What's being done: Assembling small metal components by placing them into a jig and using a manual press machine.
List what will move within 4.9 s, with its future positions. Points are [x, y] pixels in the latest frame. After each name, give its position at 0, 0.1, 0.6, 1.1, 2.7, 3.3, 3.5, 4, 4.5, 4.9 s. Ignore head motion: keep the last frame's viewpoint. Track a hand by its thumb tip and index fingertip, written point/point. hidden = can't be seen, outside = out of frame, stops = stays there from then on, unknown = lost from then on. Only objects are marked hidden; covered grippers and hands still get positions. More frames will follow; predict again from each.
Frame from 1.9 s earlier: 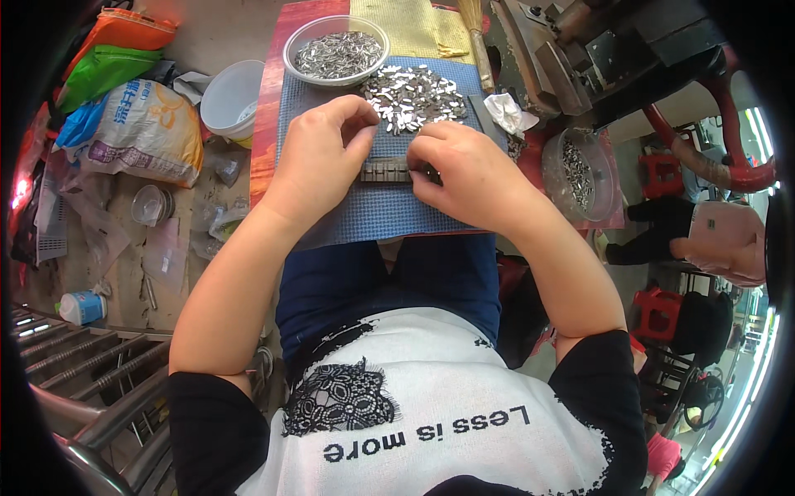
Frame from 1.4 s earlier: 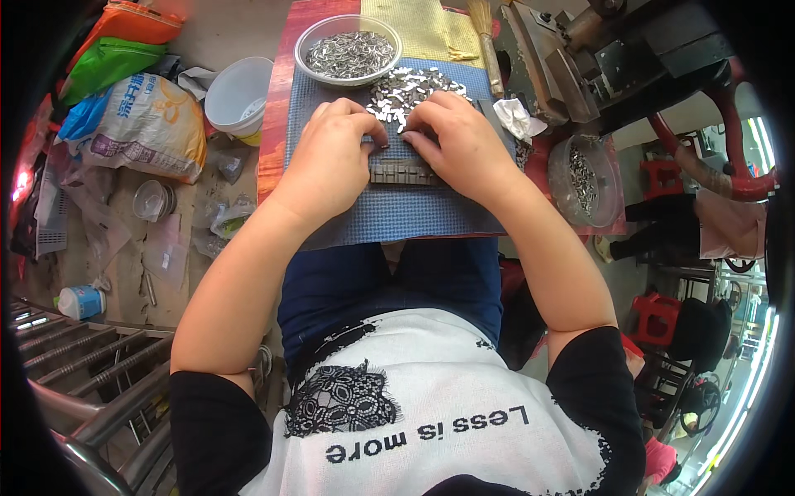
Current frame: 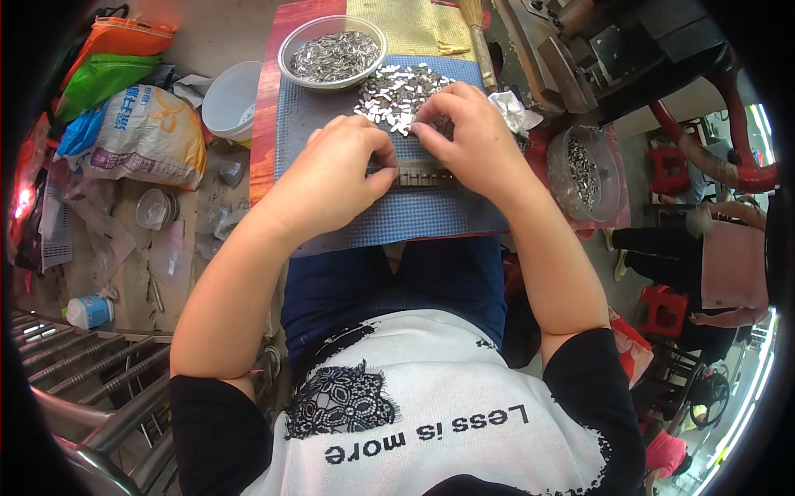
slotted metal jig: [419, 175] [419, 175] [419, 175] [419, 175] [395, 175] [409, 173] stops
left hand: [384, 174]/[382, 163] [383, 176]/[380, 165] [363, 153]/[365, 146] [377, 168]/[382, 158] [369, 189]/[360, 161] [370, 189]/[362, 170] [356, 145]/[344, 116] [334, 64]/[341, 57] [305, 56]/[315, 53] [331, 60]/[336, 49]
right hand: [419, 131]/[428, 123] [427, 132]/[436, 126] [396, 207]/[398, 197] [417, 159]/[411, 155] [420, 167]/[420, 161] [447, 144]/[458, 145] [452, 153]/[461, 154] [441, 162]/[449, 158] [438, 139]/[446, 139] [354, 40]/[367, 43]

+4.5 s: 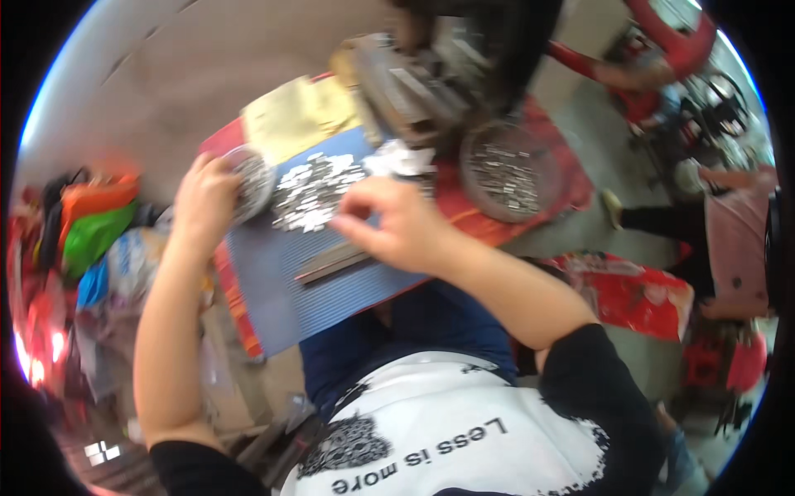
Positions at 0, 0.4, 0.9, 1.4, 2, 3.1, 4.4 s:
slotted metal jig: [334, 262] [334, 262] [334, 262] [334, 262] [334, 262] [334, 262] [310, 270]
left hand: [229, 191]/[235, 184] [247, 186]/[248, 175] [250, 183]/[250, 172] [249, 181]/[247, 169] [249, 181]/[247, 171] [248, 181]/[240, 179] [322, 276]/[304, 272]
right hand: [336, 226]/[347, 220] [250, 167]/[264, 161] [238, 176]/[255, 168] [240, 174]/[260, 172] [233, 163]/[254, 168] [242, 167]/[256, 169] [322, 260]/[326, 249]

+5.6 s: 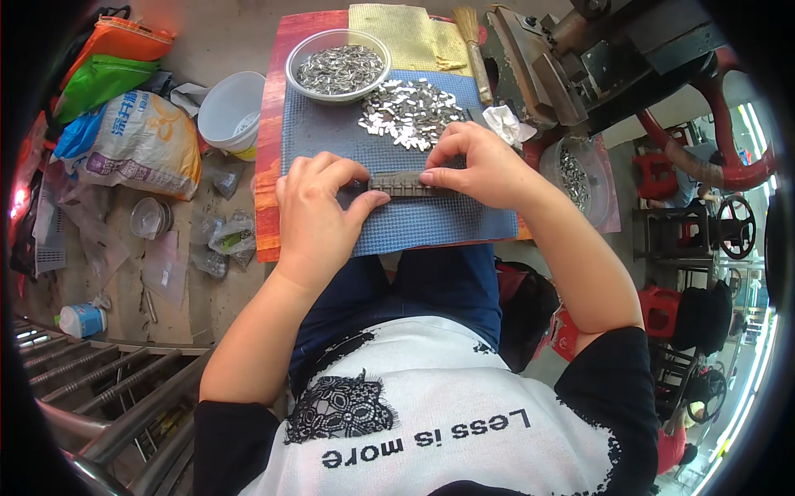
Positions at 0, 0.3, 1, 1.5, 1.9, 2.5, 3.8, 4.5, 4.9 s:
slotted metal jig: [401, 186] [408, 186] [412, 186] [414, 183] [407, 191] [407, 192] [553, 89] [559, 92] [540, 66]
flat dark metal bar: [478, 125] [478, 125] [484, 132] [487, 136] [426, 185] [415, 180] [570, 86] [574, 90] [552, 65]
left hand: [381, 198]/[363, 184] [381, 198]/[361, 184] [380, 201]/[363, 186] [380, 196]/[362, 183] [365, 180]/[362, 180] [373, 194]/[362, 179] [560, 135]/[527, 33] [566, 133]/[525, 28] [555, 99]/[510, 5]
right hand: [425, 181]/[432, 171] [441, 183]/[445, 174] [403, 71]/[409, 73] [488, 155]/[505, 151] [448, 195]/[444, 174] [438, 204]/[432, 175] [580, 89]/[576, 95] [707, 149]/[734, 191] [750, 147]/[757, 155]

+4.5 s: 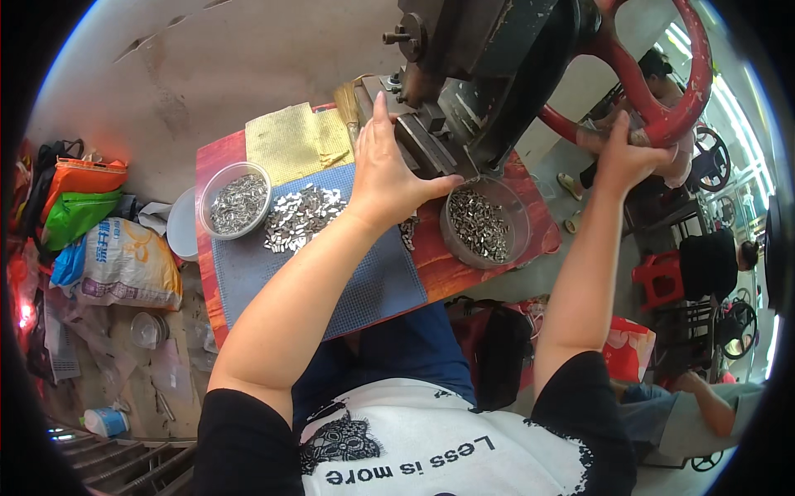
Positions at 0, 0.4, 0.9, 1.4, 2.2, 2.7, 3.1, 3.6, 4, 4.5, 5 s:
slotted metal jig: [425, 146] [408, 123] [405, 124] [420, 149] [514, 216] [494, 190] [310, 288] [318, 288] stops
flat dark metal bar: [430, 141] [413, 120] [410, 120] [426, 145] [456, 219] [377, 230] [350, 222] stops
left hand: [450, 181]/[374, 95] [434, 149]/[366, 72] [433, 147]/[369, 71] [445, 186]/[370, 100] [454, 255]/[434, 149] [386, 257]/[353, 176] [270, 253]/[263, 235] [293, 278]/[288, 262] [308, 254]/[303, 249] [303, 254]/[302, 250] [300, 254]/[294, 245]
right hand: [623, 112]/[671, 139] [675, 77]/[687, 80] [644, 107]/[653, 105] [637, 110]/[648, 108] [499, 206]/[505, 200] [500, 175]/[475, 186] [329, 295]/[323, 272] [321, 254]/[322, 246] [350, 259]/[350, 253] [349, 261]/[352, 254] [351, 271]/[348, 264]

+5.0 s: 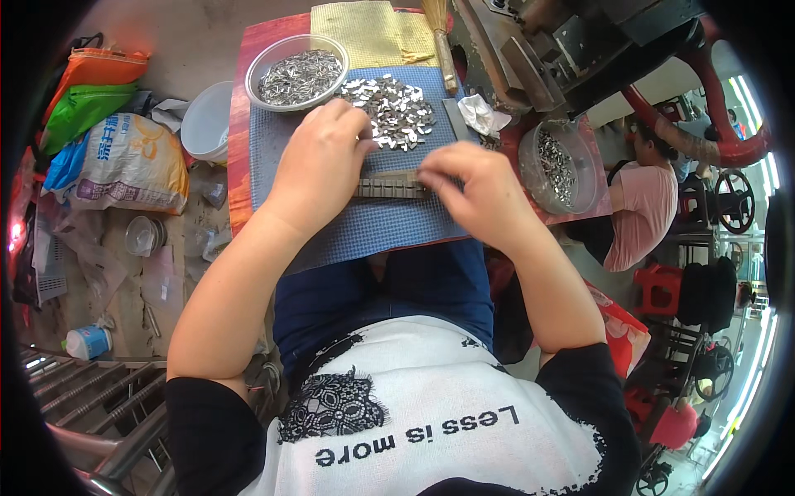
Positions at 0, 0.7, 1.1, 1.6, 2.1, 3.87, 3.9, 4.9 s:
left hand: [368, 145]/[364, 134] [338, 190]/[332, 182] [342, 177]/[343, 167] [379, 143]/[380, 128] [340, 172]/[338, 167] [347, 185]/[341, 178] [347, 187]/[338, 179] [305, 169]/[300, 165]
right hand: [427, 177]/[425, 167] [419, 187]/[419, 176] [415, 163]/[416, 158] [420, 149]/[426, 144] [428, 156]/[428, 146] [404, 135]/[410, 128] [406, 136]/[412, 129] [377, 119]/[382, 116]

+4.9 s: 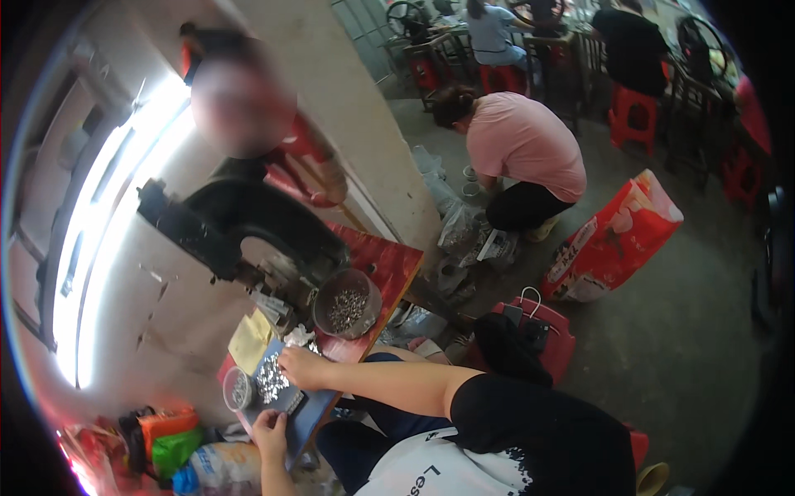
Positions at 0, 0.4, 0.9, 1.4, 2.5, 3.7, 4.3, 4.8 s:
left hand: [285, 415]/[281, 416] [279, 402]/[277, 398] [284, 392]/[283, 391] [282, 391]/[279, 391] [277, 397]/[277, 394] [297, 416]/[288, 408] [289, 411]/[284, 408] [268, 413]/[262, 410]
right hand: [283, 373]/[285, 369] [297, 359]/[298, 353] [295, 368]/[296, 362] [304, 397]/[297, 394] [295, 377]/[289, 372] [300, 372]/[299, 367] [306, 375]/[307, 369] [305, 372]/[305, 365]

